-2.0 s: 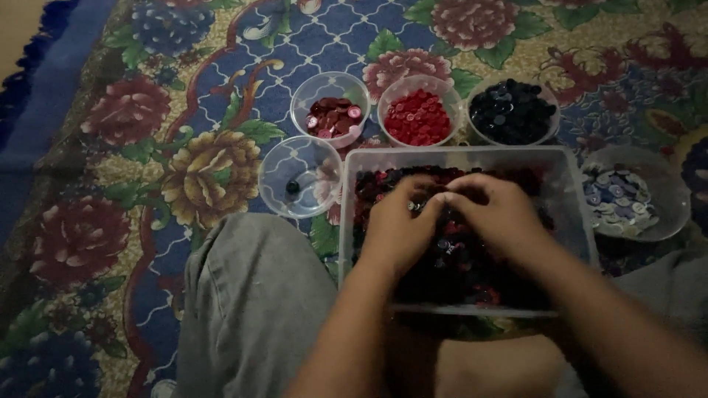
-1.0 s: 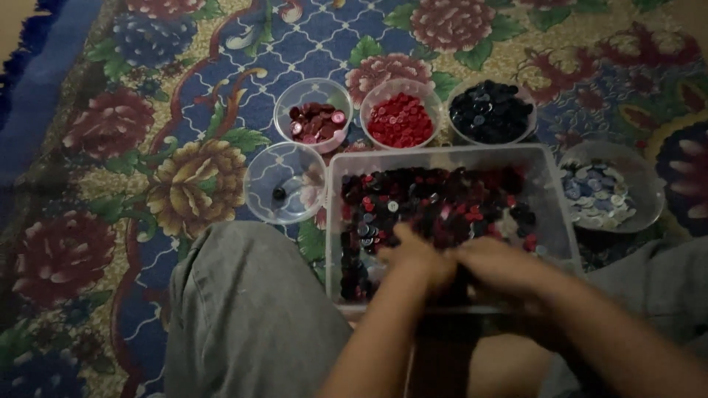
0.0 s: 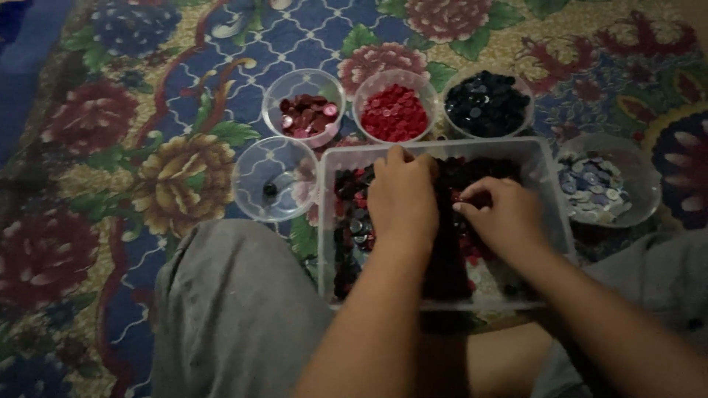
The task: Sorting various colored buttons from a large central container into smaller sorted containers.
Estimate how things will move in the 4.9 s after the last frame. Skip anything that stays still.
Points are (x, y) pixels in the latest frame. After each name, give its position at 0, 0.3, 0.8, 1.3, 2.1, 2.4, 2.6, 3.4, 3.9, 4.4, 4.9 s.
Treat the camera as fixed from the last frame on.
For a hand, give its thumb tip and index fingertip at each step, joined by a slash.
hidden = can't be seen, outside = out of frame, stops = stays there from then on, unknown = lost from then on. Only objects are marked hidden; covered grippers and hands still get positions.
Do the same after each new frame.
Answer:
left hand: (423, 181)/(433, 177) (424, 176)/(426, 180) (342, 128)/(341, 129) (335, 181)/(332, 166) (440, 264)/(438, 247) (420, 255)/(421, 242) (420, 254)/(419, 240) (446, 256)/(450, 246) (443, 258)/(440, 254) (384, 173)/(375, 180) (464, 224)/(455, 216)
right hand: (465, 210)/(467, 200) (484, 217)/(483, 209) (459, 221)/(456, 217) (364, 104)/(367, 87) (471, 237)/(473, 214) (464, 275)/(450, 253) (488, 259)/(479, 242) (454, 253)/(450, 242) (466, 252)/(456, 246) (494, 207)/(495, 199) (479, 212)/(472, 203)

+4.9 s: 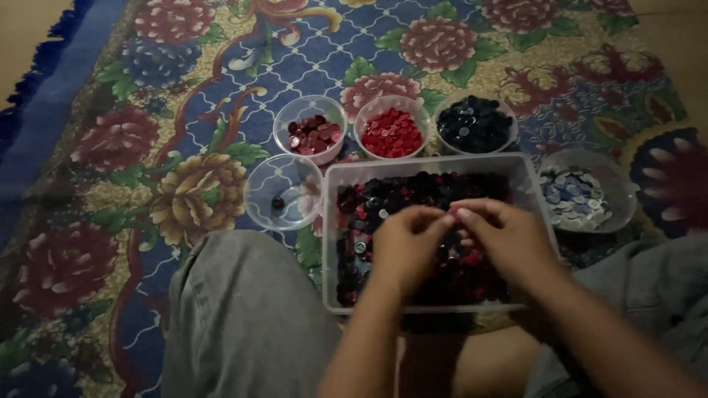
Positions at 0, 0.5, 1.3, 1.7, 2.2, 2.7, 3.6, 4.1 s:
pinkish-red button: (452, 211) (321, 120) hidden hidden hidden hidden hidden hidden
left hand: (450, 225)/(443, 220) (344, 121)/(313, 122) (412, 227)/(382, 201) (455, 281)/(445, 274) (385, 252)/(367, 227) (434, 260)/(405, 243) (438, 231)/(428, 214) (364, 190)/(360, 188)
right hand: (464, 215)/(459, 208) (482, 232)/(476, 214) (495, 228)/(495, 200) (494, 213)/(491, 178) (476, 257)/(439, 231) (443, 263)/(433, 259) (478, 244)/(469, 234) (478, 242)/(470, 234)

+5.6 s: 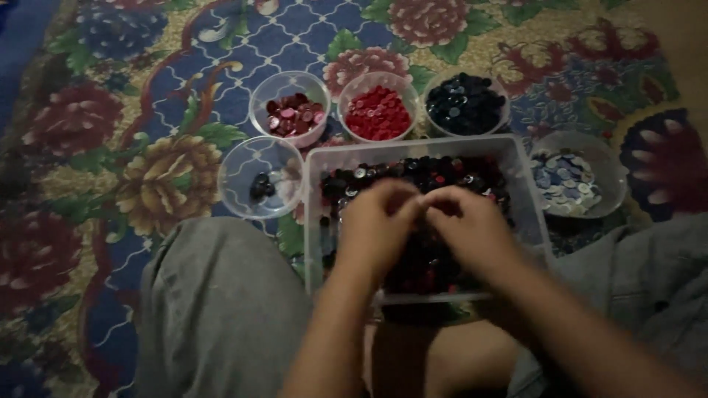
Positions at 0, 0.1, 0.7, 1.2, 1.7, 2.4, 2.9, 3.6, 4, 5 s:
left hand: (420, 206)/(416, 199) (420, 204)/(419, 203) (361, 181)/(351, 173) (291, 163)/(287, 159) (361, 183)/(359, 176) (250, 160)/(234, 149) (394, 177)/(394, 173) (414, 183)/(407, 181) (255, 170)/(256, 167) (379, 210)/(368, 205)
right hand: (424, 219)/(422, 207) (425, 218)/(421, 207) (442, 209)/(442, 197) (448, 182)/(443, 161) (446, 199)/(443, 188) (347, 196)/(361, 181) (446, 205)/(441, 186) (457, 195)/(465, 184) (324, 164)/(326, 155) (423, 193)/(419, 171)

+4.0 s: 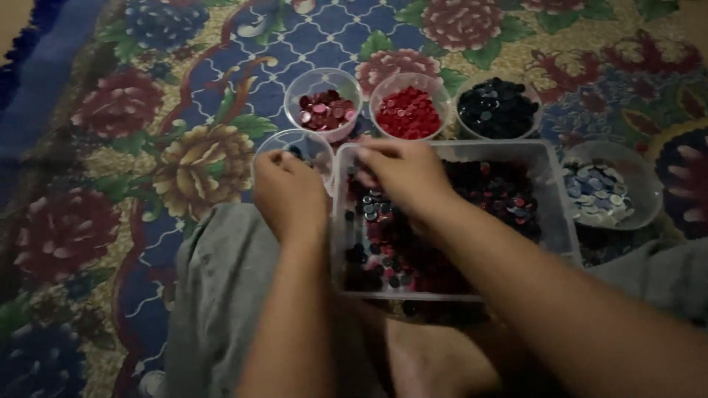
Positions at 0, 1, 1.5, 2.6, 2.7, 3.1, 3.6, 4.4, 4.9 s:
glossy black button: hidden (389, 204) (285, 136) hidden hidden hidden hidden hidden hidden
left hand: (283, 159)/(283, 156) (402, 205)/(391, 199) (303, 151)/(279, 138) (315, 155)/(315, 153) (299, 162)/(288, 144) (396, 194)/(379, 182) (381, 186)/(376, 158) (399, 209)/(404, 200) (439, 234)/(443, 218)
right hand: (352, 155)/(353, 147) (447, 190)/(443, 168) (472, 217)/(460, 200) (405, 144)/(402, 133) (380, 111)/(376, 82) (484, 219)/(482, 195) (450, 255)/(436, 227) (468, 251)/(460, 232) (464, 275)/(461, 257)

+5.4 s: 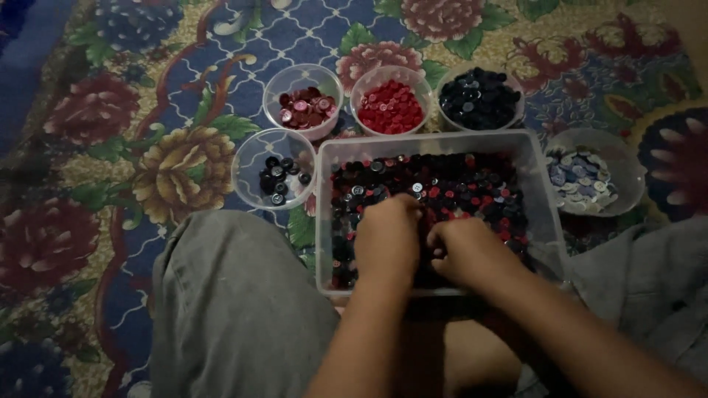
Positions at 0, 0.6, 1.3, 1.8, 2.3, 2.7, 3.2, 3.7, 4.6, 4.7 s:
left hand: (414, 218)/(419, 212) (358, 196)/(360, 189) (417, 264)/(420, 270) (424, 262)/(424, 246) (430, 237)/(430, 229) (294, 157)/(269, 148) (402, 203)/(403, 195) (446, 228)/(437, 219) (405, 262)/(416, 248) (401, 255)/(412, 242)
right hand: (438, 265)/(436, 253) (497, 230)/(490, 217) (455, 285)/(446, 265) (462, 231)/(460, 211) (449, 243)/(440, 229) (508, 256)/(506, 246) (494, 250)/(486, 238) (449, 233)/(454, 204) (490, 267)/(478, 241) (489, 259)/(477, 234)

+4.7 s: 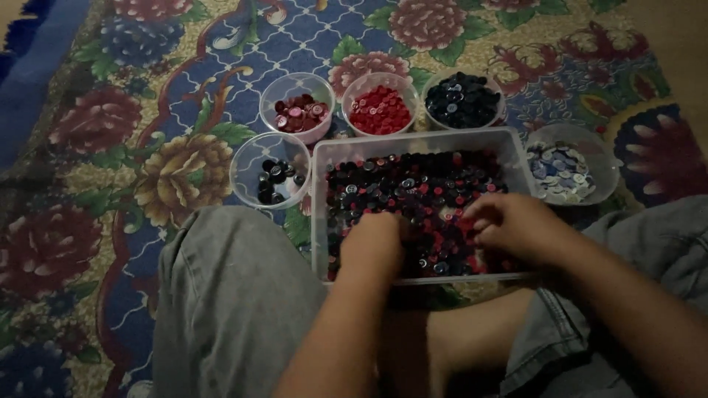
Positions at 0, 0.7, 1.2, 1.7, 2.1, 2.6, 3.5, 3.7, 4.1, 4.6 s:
left hand: (394, 246)/(403, 234) (286, 171)/(261, 154) (411, 225)/(421, 221) (372, 224)/(382, 223) (307, 156)/(287, 138) (390, 228)/(359, 195) (366, 205)/(349, 178) (377, 200)/(370, 184) (373, 181)/(365, 173) (382, 181)/(378, 182)
right hand: (475, 247)/(463, 225) (463, 249)/(457, 230) (475, 237)/(476, 227) (329, 155)/(331, 135) (451, 206)/(465, 175) (434, 212)/(416, 192) (487, 193)/(479, 177) (469, 200)/(462, 183) (445, 216)/(443, 202) (450, 202)/(451, 193)

